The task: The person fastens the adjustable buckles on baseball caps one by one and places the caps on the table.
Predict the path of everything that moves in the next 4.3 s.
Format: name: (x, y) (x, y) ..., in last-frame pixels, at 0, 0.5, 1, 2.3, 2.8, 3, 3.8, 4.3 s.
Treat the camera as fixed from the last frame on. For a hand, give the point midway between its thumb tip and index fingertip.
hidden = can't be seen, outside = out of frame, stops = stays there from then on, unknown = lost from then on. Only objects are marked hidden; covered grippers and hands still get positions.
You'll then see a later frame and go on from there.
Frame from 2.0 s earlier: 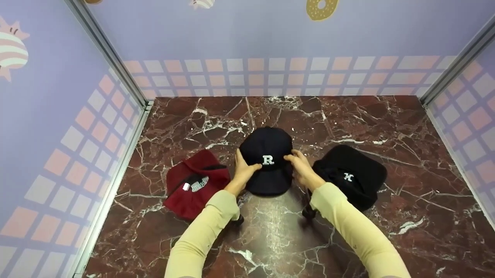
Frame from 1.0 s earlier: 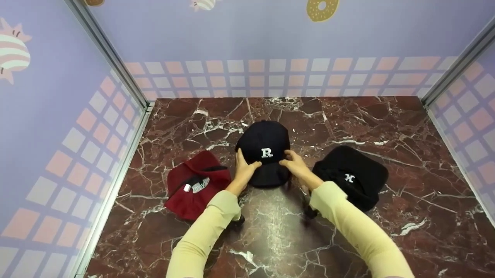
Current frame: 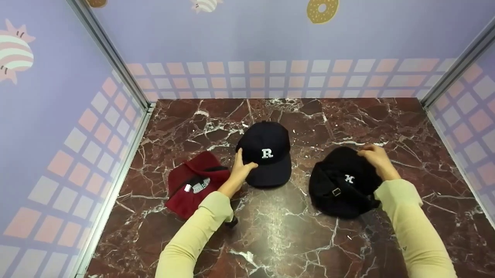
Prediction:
navy baseball cap with white R: (265, 154) (265, 153) (265, 153) (264, 152) (260, 151) (260, 150) stops
black baseball cap with white logo and buckle: (346, 181) (347, 182) hidden (312, 177) (305, 175) (303, 173) stops
right hand: (357, 148) (372, 164) unknown

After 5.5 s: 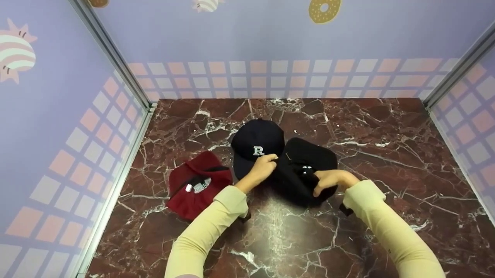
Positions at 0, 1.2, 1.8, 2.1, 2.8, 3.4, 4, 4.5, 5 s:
black baseball cap with white logo and buckle: (305, 172) (309, 176) (306, 176) (305, 177) (304, 179) stops
left hand: (273, 162) (272, 163) (274, 164) (276, 168) (287, 164) (288, 155) (283, 159) (286, 159) (296, 166)
right hand: (312, 189) (316, 172) (313, 169) (309, 168) (304, 163) (300, 169) (303, 171) (298, 166) (294, 162)

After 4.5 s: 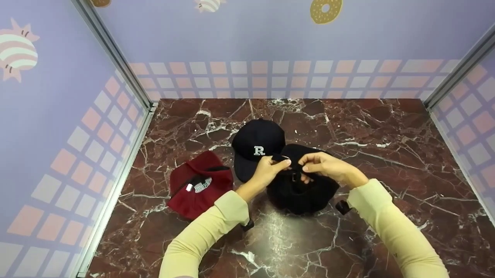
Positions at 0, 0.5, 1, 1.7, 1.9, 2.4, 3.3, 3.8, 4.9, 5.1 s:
left hand: (287, 159) (297, 166) (295, 173) (290, 167) (290, 165) (291, 164) (293, 165) (293, 166) (291, 168) (291, 170)

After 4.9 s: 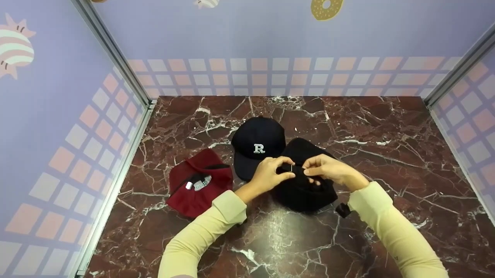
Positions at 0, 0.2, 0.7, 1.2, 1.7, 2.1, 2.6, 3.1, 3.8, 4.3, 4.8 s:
left hand: (291, 166) (291, 169) (292, 169) (291, 168) (291, 168) (293, 169) (291, 169) (294, 170) (297, 173) stops
right hand: (301, 170) (300, 170) (296, 169) (297, 169) (299, 173) (295, 172) (299, 170) (297, 170) (286, 163) (283, 169) (281, 177)

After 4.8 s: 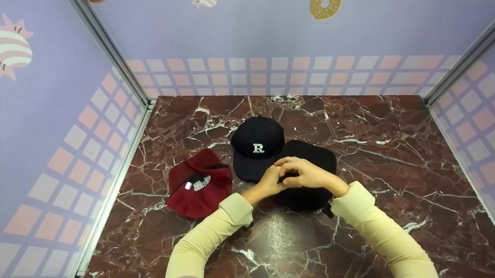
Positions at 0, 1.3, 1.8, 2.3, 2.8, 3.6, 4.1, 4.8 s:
left hand: (294, 177) (290, 175) (290, 174) (289, 175) (286, 167) (287, 167) (285, 168) (279, 168)
right hand: (280, 177) (299, 173) (298, 172) (293, 172) (293, 170) (287, 170) stops

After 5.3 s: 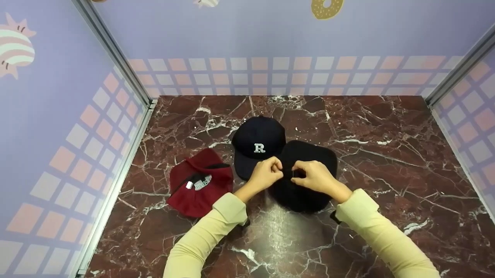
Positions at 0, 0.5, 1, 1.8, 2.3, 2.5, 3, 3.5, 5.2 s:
black baseball cap with white logo and buckle: (304, 178) (304, 178) (305, 177) (304, 177) (303, 177) (303, 177) (304, 177) (303, 177) (312, 163)
left hand: (277, 168) (277, 169) (271, 169) (271, 169) (270, 169) (269, 168) (268, 170) (269, 171) (274, 148)
right hand: (290, 172) (290, 173) (292, 173) (292, 174) (306, 178) (313, 180) (331, 180) (328, 178) (346, 159)

